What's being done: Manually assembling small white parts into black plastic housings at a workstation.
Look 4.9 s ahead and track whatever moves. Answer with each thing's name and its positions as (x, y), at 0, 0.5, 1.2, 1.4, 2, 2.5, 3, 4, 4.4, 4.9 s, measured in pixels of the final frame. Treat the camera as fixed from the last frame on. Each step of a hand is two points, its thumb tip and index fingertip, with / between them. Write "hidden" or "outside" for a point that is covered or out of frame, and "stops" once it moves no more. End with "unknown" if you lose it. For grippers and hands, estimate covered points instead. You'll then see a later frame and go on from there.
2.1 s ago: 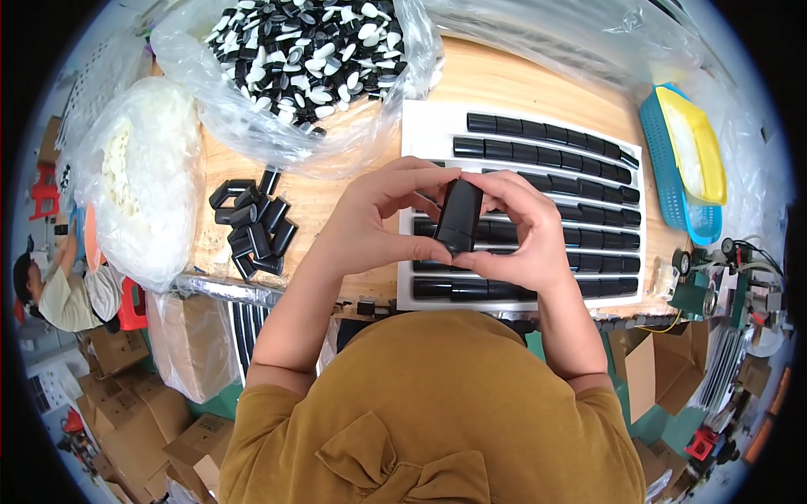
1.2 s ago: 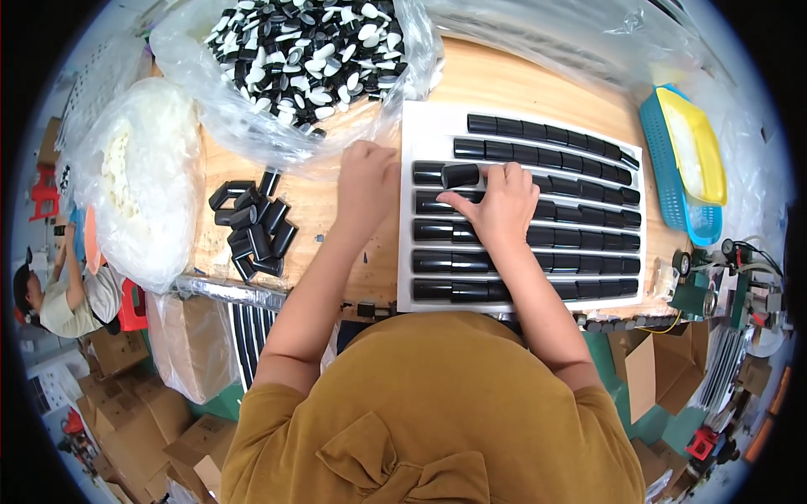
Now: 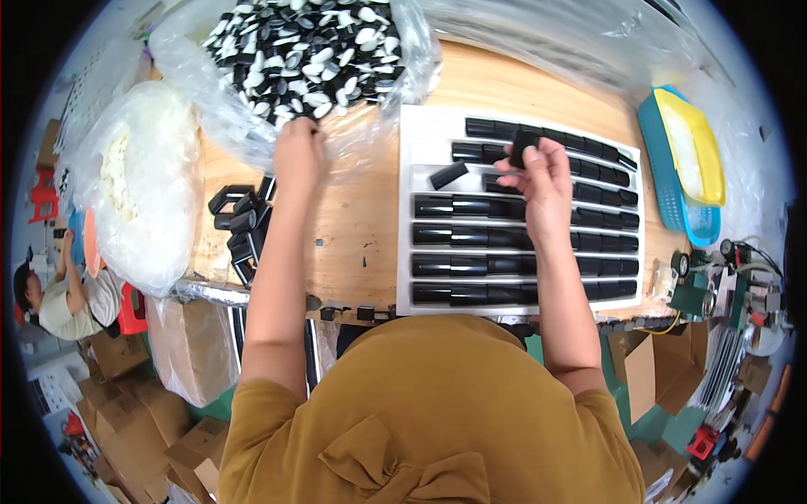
black plastic housing: (523, 147) (487, 178) (469, 195) (470, 194) (465, 196) (466, 185) (460, 228) (428, 175) stops
white-tipped black insert: (306, 125) (422, 184) (437, 201) (439, 203) (437, 209) (450, 207) (452, 257) hidden hidden hidden
left hand: (315, 135)/(308, 130) (391, 175)/(408, 166) (432, 204)/(438, 185) (433, 202)/(439, 189) (436, 211)/(441, 197) (442, 208)/(442, 181) (449, 270)/(464, 192) (352, 173)/(351, 166) (371, 179)/(371, 174) (328, 162)/(330, 158)
right hand: (524, 149)/(522, 139) (490, 180)/(481, 161) (475, 199)/(469, 171) (475, 195)/(468, 167) (474, 196)/(463, 164) (453, 222)/(472, 155) (457, 269)/(461, 191) (431, 191)/(434, 166) (476, 174)/(484, 156) (620, 172)/(631, 180)

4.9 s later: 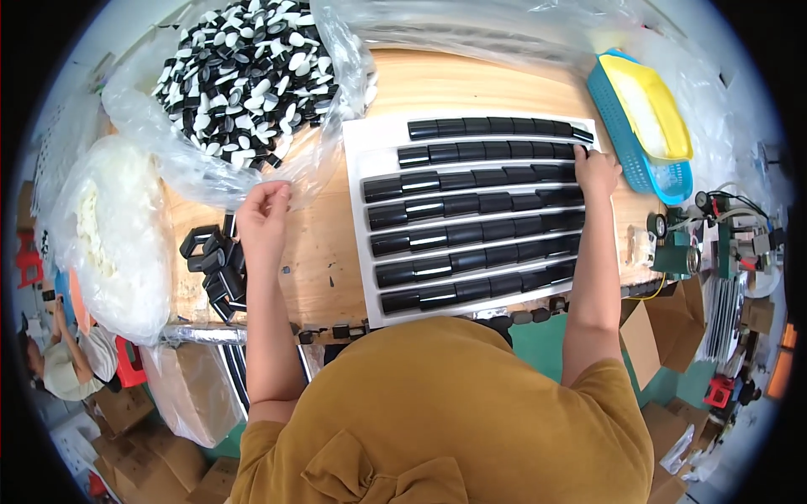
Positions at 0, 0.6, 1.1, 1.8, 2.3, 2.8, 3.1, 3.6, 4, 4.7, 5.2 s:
black plastic housing: (580, 152) (560, 150) (577, 142) (396, 190) (384, 202) (379, 219) (395, 231) (580, 145) (582, 152) (576, 152) (567, 153)
black plastic housing: (562, 151) (562, 151) (562, 151) (562, 151) (562, 151) (562, 151) (562, 151) (562, 151) (562, 151) (542, 137) (501, 149)
white-tipped black insert: hidden hidden (268, 151) (401, 208) (405, 225) (414, 246) (416, 257) hidden hidden hidden hidden
left hand: (282, 189)/(284, 186) (270, 172)/(269, 171) (274, 154)/(275, 148) (401, 205)/(414, 193) (400, 223)/(407, 178) (408, 252)/(403, 172) (418, 272)/(414, 192) (359, 190)/(354, 164) (343, 195)/(345, 183) (286, 143)/(278, 130) (318, 129)/(304, 83)
right hand: (580, 147)/(593, 153) (554, 145)/(573, 151) (574, 139)/(589, 138) (433, 188)/(439, 161) (431, 195)/(429, 168) (420, 261)/(412, 174) (428, 268)/(421, 191) (558, 149)/(589, 147) (573, 152)/(600, 153) (543, 138)/(559, 134) (504, 149)/(519, 136)

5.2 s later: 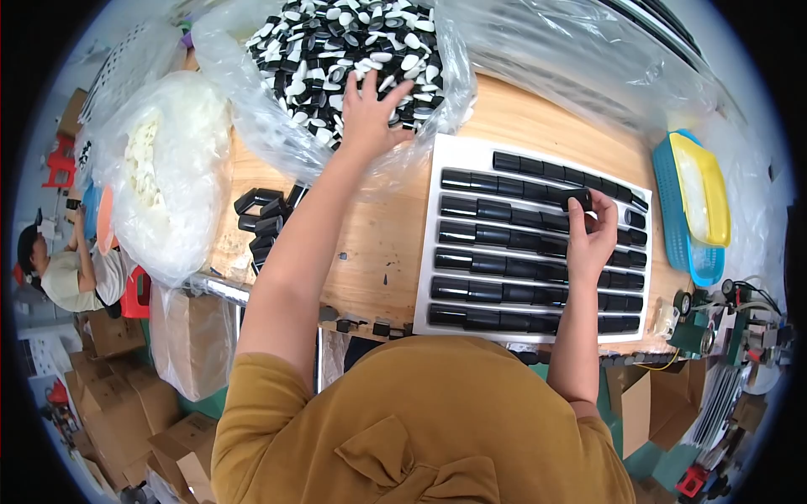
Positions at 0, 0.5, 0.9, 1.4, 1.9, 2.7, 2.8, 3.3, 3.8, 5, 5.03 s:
black plastic housing: (576, 200) (561, 202) (517, 203) (494, 226) (493, 231) (481, 237) (479, 226) (490, 247) (483, 248) (464, 212) (465, 214)
white-tipped black insert: hidden (362, 132) (460, 227) (471, 248) (475, 254) (473, 261) (467, 251) (487, 274) (483, 279) hidden hidden
left hand: (405, 131)/(405, 84) (373, 147)/(381, 132) (465, 249)/(459, 230) (482, 266)/(484, 212) (486, 267)/(491, 212) (480, 276)/(485, 198) (477, 273)/(481, 196) (480, 293)/(483, 218) (473, 300)/(479, 212) (478, 250)/(445, 196) (477, 250)/(445, 197)
right hand: (574, 200)/(589, 192) (562, 204)/(577, 193) (526, 203)/(533, 185) (502, 225)/(508, 204) (499, 232)/(506, 211) (491, 238)/(489, 210) (479, 272)/(488, 201) (486, 293)/(496, 208) (488, 294)/(489, 211) (487, 241)/(485, 228) (488, 240)/(486, 227)

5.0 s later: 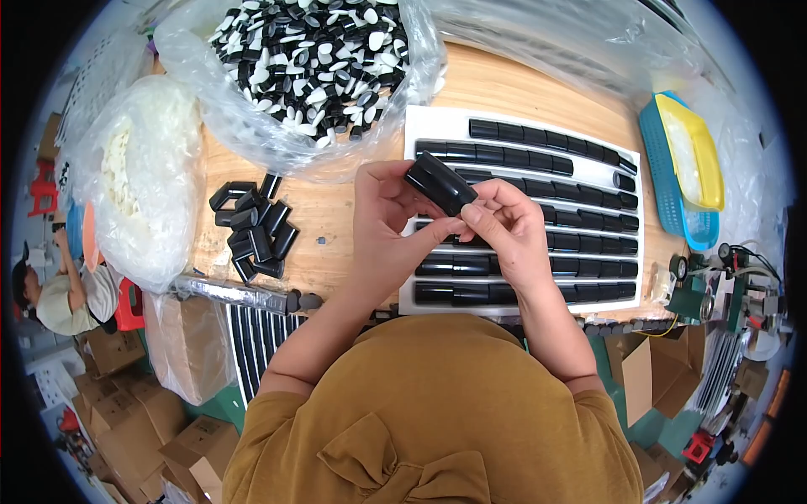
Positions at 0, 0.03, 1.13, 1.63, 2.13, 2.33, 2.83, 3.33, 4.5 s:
black plastic housing: (439, 183) (440, 184) (442, 185) (450, 213) (466, 223) (473, 188) (513, 131) (593, 150) hidden
left hand: (456, 221)/(417, 167) (455, 221)/(417, 168) (456, 219)/(428, 136) (446, 252)/(457, 176) (458, 259)/(468, 189) (458, 237)/(452, 156) (408, 177)/(411, 157) (386, 183)/(390, 171) (354, 162)/(356, 155)
right hand: (466, 211)/(463, 198) (468, 210)/(464, 197) (467, 211)/(457, 202) (465, 254)/(454, 172) (467, 263)/(476, 195) (489, 209)/(502, 182) (548, 144)/(560, 150) (574, 146)/(606, 150) (560, 163)/(579, 169)

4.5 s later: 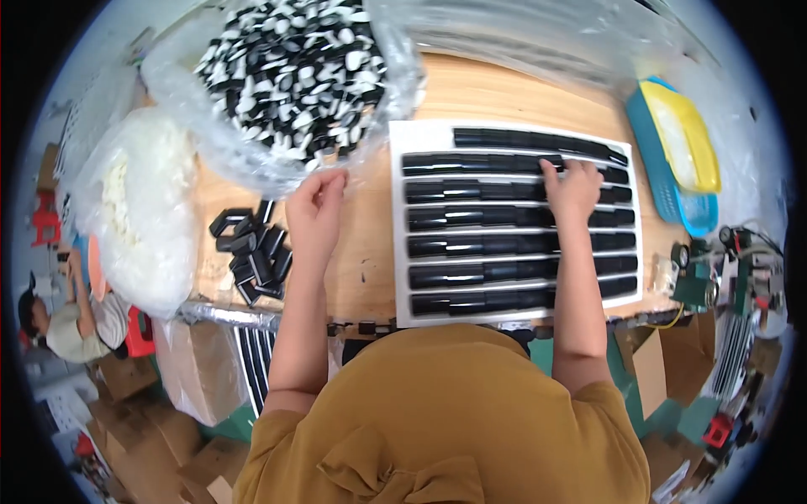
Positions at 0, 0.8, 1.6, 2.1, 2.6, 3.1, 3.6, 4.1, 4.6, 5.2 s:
black plastic housing: (555, 164) (462, 188) (454, 215) (452, 225) (456, 203) (571, 166) (570, 167) (567, 168) stops
black plastic housing: (526, 164) (526, 164) (526, 164) (526, 164) (526, 164) (526, 164) (535, 166) (542, 153) (447, 194) (446, 213)
white-tipped black insert: hidden (418, 197) (429, 220) (429, 228) (437, 202) hidden hidden hidden hidden hidden
white-tipped black insert: hidden hidden hidden hidden hidden hidden hidden (290, 155) (403, 208) (419, 212)
left hand: (341, 183)/(342, 176) (404, 207)/(405, 182) (428, 228)/(425, 210) (431, 239)/(428, 224) (417, 195)/(425, 191) (322, 173)/(313, 163) (312, 166)/(302, 154) (294, 161)/(291, 158) (403, 211)/(401, 196) (418, 222)/(421, 195)
right hand: (547, 162)/(568, 165) (477, 189)/(476, 172) (469, 217)/(465, 195) (465, 229)/(457, 204) (472, 200)/(463, 195) (576, 164)/(590, 166) (534, 160)/(548, 164) (544, 154)/(558, 148) (471, 190)/(466, 176) (467, 212)/(463, 194)

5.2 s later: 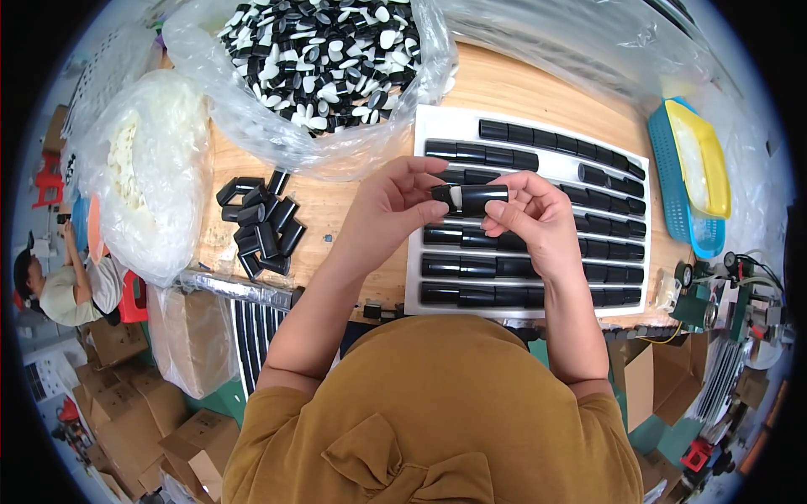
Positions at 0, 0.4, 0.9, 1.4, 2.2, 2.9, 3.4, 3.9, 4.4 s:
black plastic housing: (484, 199) (483, 204) (488, 215) (494, 204) (489, 215) (572, 165) stops
black plastic housing: (526, 160) (526, 160) (526, 160) (526, 160) (526, 160) (526, 160) (526, 157) (500, 174) (493, 196)
white-tipped black insert: (445, 197) (450, 204) (453, 212) (459, 201) (450, 213) hidden hidden hidden hidden
white-tipped black insert: hidden hidden hidden hidden hidden hidden (373, 101) (448, 170) (457, 196)
left hand: (444, 206)/(449, 180) (444, 205)/(449, 189) (455, 216)/(460, 199) (459, 206)/(462, 192) (450, 214)/(453, 203) (367, 151)/(372, 145) (375, 104)/(367, 90) (431, 182)/(432, 157) (454, 207)/(452, 186)
right hand: (494, 203)/(491, 185) (495, 208)/(493, 190) (495, 223)/(489, 197) (501, 211)/(494, 187) (484, 221)/(477, 201) (562, 161)/(570, 161) (523, 160)/(545, 149) (510, 183)/(506, 161) (503, 201)/(499, 179)

